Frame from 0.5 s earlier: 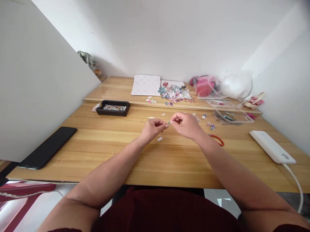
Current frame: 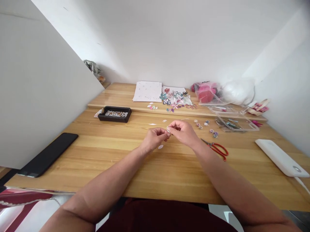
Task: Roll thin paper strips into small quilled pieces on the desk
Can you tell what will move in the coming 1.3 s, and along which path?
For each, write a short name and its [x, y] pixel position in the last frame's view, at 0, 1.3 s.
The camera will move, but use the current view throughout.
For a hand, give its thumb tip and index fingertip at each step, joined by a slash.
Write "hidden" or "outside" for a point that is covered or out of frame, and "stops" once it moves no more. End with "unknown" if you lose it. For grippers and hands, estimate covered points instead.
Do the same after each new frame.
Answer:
right hand: [168, 128]/[169, 130] [175, 111]/[177, 112]

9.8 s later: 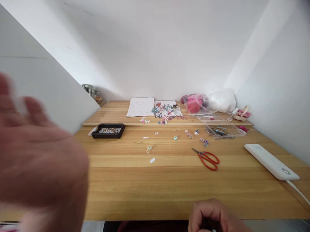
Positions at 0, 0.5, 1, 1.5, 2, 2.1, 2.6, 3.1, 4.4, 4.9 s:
small green and white quilled paper coil with thin strand: [150, 148] [150, 148] [150, 148] [150, 148] [148, 147] [151, 146] [164, 140] [180, 133] [202, 143] [200, 154]

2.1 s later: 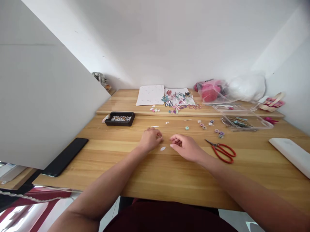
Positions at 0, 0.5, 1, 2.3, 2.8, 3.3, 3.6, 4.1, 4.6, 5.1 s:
small green and white quilled paper coil with thin strand: [161, 135] [175, 130] [194, 123] [226, 134] [227, 147] [276, 118] [267, 139] [235, 154] [248, 136] [295, 117]
left hand: [161, 139]/[161, 136] [176, 138]/[177, 132] [155, 138]/[153, 141] [162, 137]/[165, 133] [219, 125]/[225, 130] [168, 185]/[169, 168] [157, 154]/[157, 147] [183, 157]/[186, 141] [201, 167]/[191, 167] [160, 138]/[157, 141]
right hand: [172, 145]/[170, 142] [173, 136]/[174, 139] [195, 122]/[193, 124] [229, 137]/[219, 131] [230, 152]/[219, 143] [290, 120]/[263, 120] [274, 144]/[249, 134] [235, 156]/[227, 154] [254, 141]/[242, 130] [305, 121]/[286, 115]

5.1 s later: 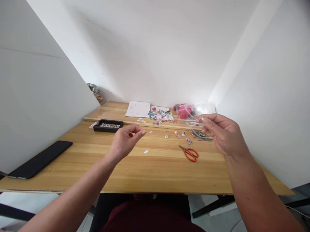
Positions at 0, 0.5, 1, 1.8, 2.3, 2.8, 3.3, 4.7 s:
small green and white quilled paper coil with thin strand: [202, 119] [183, 127] [164, 134] [160, 134] [160, 137] [159, 137] [163, 143] [156, 139]
left hand: [146, 132]/[143, 136] [176, 141]/[183, 138] [170, 140]/[162, 132] [163, 138]/[158, 133] [163, 141]/[158, 135] [161, 141]/[157, 136] [164, 146]/[162, 141] [158, 142]/[155, 137]
right hand: [202, 119]/[200, 118] [173, 138]/[175, 140] [170, 141]/[171, 147] [164, 141]/[163, 144] [163, 147]/[161, 148] [165, 149]/[162, 148] [163, 139]/[162, 143] [158, 147]/[160, 153]

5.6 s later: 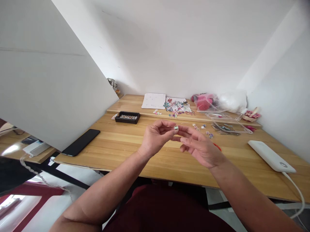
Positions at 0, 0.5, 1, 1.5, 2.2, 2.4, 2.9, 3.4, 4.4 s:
small green and white quilled paper coil with thin strand: [176, 128] [175, 131] [179, 132] [179, 135] [173, 129] [173, 128] [172, 129] [171, 130] [177, 136]
left hand: [179, 132]/[174, 127] [177, 133]/[175, 129] [181, 136]/[177, 130] [179, 138]/[179, 133] [177, 132]/[171, 128] [176, 131]/[170, 127] [176, 132]/[169, 128] [175, 132]/[169, 128] [179, 140]/[177, 134]
right hand: [180, 139]/[176, 128] [184, 135]/[183, 138] [179, 130]/[181, 134] [185, 131]/[184, 134] [179, 143]/[179, 143] [186, 139]/[185, 136] [174, 137]/[173, 138] [180, 138]/[179, 140] [179, 131]/[181, 135]

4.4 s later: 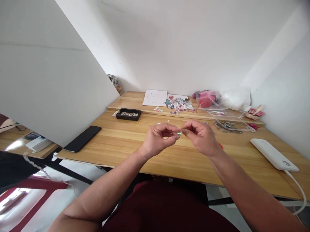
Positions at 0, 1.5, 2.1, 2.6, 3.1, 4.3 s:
small green and white quilled paper coil with thin strand: [179, 133] [173, 131] [175, 135] [177, 137] [179, 138] [182, 134]
left hand: [181, 137]/[179, 132] [175, 132]/[172, 129] [178, 138]/[175, 133] [179, 139]/[177, 135] [178, 141]/[180, 137] [182, 133]/[180, 129]
right hand: [181, 129]/[183, 132] [185, 131]/[185, 131] [177, 137]/[175, 139] [184, 131]/[184, 133] [184, 130]/[186, 136] [183, 135]/[182, 130]

